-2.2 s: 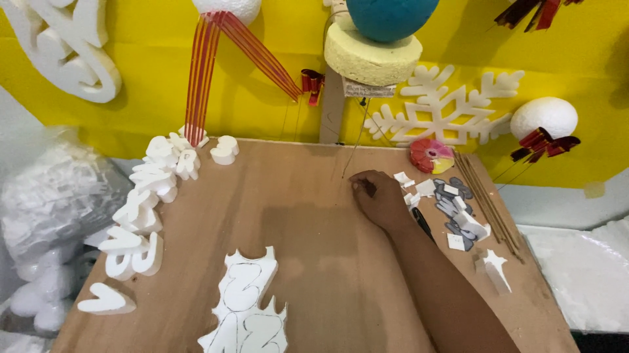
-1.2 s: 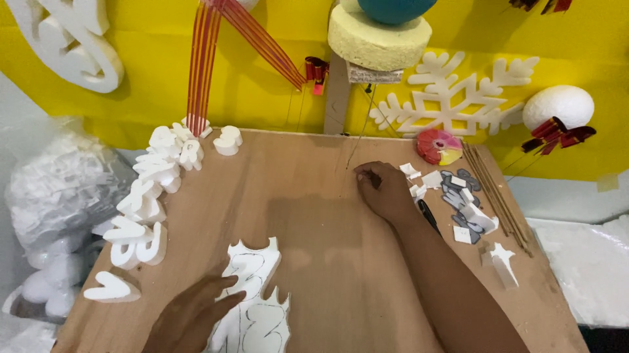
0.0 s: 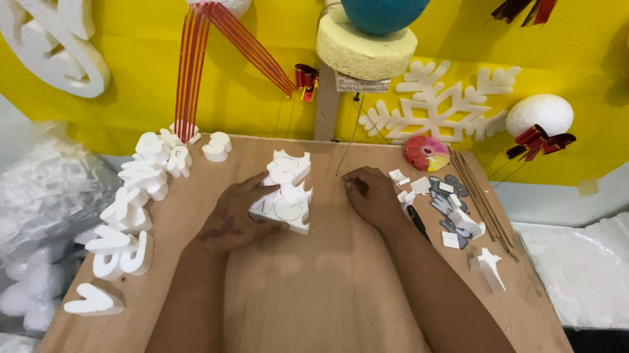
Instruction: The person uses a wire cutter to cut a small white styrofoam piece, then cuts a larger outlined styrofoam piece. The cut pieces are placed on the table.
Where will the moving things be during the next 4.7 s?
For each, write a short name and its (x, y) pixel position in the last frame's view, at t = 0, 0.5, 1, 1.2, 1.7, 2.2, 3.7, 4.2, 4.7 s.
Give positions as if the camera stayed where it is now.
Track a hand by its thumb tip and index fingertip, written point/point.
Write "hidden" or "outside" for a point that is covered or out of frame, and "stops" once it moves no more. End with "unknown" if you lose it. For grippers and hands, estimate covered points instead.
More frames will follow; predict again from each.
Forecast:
white styrofoam piece with drawn outlines: (286, 194) (294, 209) (304, 210) (309, 209) (317, 207) (319, 205) (319, 211) stops
left hand: (281, 226)/(278, 187) (283, 241)/(285, 198) (295, 243)/(296, 200) (301, 243)/(301, 199) (312, 243)/(304, 196) (313, 242)/(306, 197) (307, 246)/(305, 200) (305, 251)/(299, 198) (302, 255)/(298, 201)
right hand: (351, 184)/(342, 179) (351, 185)/(343, 179) (351, 184)/(342, 179) (351, 183)/(343, 178) (352, 181)/(341, 167) (351, 184)/(339, 168) (349, 186)/(336, 171) (348, 187)/(338, 172) (341, 191)/(336, 175)

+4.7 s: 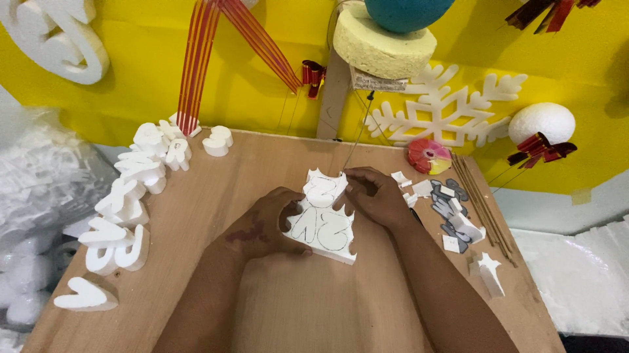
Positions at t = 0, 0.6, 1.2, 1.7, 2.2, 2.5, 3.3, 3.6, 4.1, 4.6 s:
white styrofoam piece with drawn outlines: (322, 216) (320, 218) (318, 220) (317, 221) (317, 222) (317, 223) (318, 224) (318, 225) stops
left hand: (307, 255)/(304, 201) (304, 256)/(303, 202) (299, 255)/(302, 199) (298, 256)/(302, 200) (299, 261)/(298, 202) (298, 261)/(297, 203) (307, 254)/(301, 204) (303, 260)/(300, 207) (302, 266)/(300, 210) (300, 267)/(302, 212)
right hand: (346, 193)/(341, 176) (348, 192)/(345, 179) (346, 197)/(345, 177) (344, 199)/(346, 179) (344, 200)/(346, 181) (344, 201)/(346, 182) (343, 200)/(345, 181) (342, 202)/(345, 182) stops

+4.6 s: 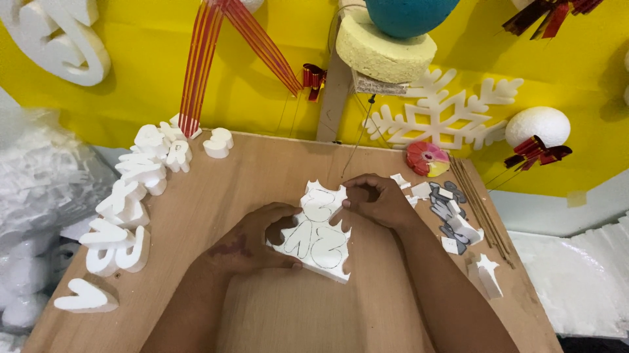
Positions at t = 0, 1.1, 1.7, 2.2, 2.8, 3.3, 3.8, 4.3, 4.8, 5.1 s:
white styrofoam piece with drawn outlines: (317, 230) (318, 233) (319, 233) (319, 234) (320, 235) (322, 236) (323, 236) (325, 237) stops
left hand: (299, 267)/(301, 214) (300, 270)/(301, 216) (301, 268)/(304, 216) (305, 272)/(304, 216) (306, 272)/(305, 216) (305, 274)/(306, 217) (307, 276)/(308, 220) (308, 278)/(310, 220) (314, 277)/(313, 217) (314, 277)/(313, 219)
right hand: (341, 207)/(344, 187) (343, 210)/(346, 190) (343, 210)/(346, 189) (346, 210)/(348, 191) (347, 211)/(348, 191) (350, 204)/(347, 192) (348, 203)/(349, 193) (351, 203)/(351, 193) stops

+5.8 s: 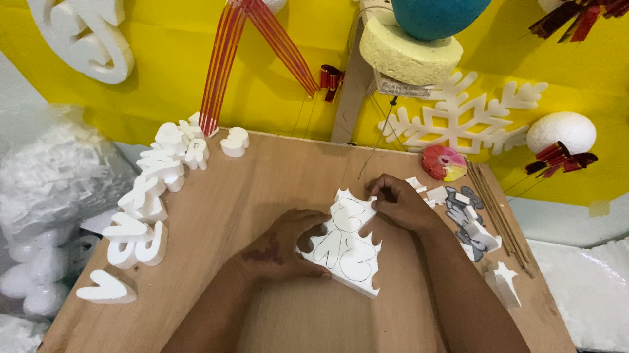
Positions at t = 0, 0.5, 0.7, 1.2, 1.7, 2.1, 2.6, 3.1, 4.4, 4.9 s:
white styrofoam piece with drawn outlines: (345, 240) (345, 240) (345, 240) (346, 241) (347, 242) (349, 242) (351, 243) (353, 241) (358, 236) (360, 234)
left hand: (331, 275)/(331, 218) (326, 269)/(337, 216) (325, 272)/(337, 216) (326, 276)/(340, 218) (332, 276)/(338, 218) (332, 274)/(338, 222) (333, 277)/(335, 220) (338, 276)/(337, 219) (345, 272)/(342, 219) (351, 269)/(342, 216)

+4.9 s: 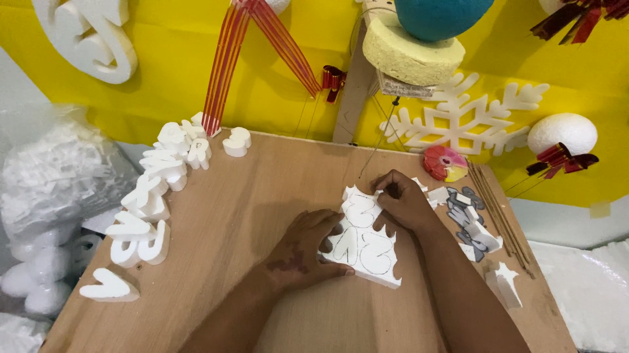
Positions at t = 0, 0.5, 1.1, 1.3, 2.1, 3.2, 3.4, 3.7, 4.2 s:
left hand: (352, 270)/(343, 217) (352, 267)/(342, 217) (350, 267)/(340, 216) (348, 266)/(339, 216) (344, 265)/(339, 215) (338, 263)/(334, 215) (342, 262)/(335, 213) (346, 263)/(337, 212) (347, 263)/(340, 211)
right hand: (380, 198)/(378, 190) (380, 195)/(376, 187) (371, 198)/(365, 187) stops

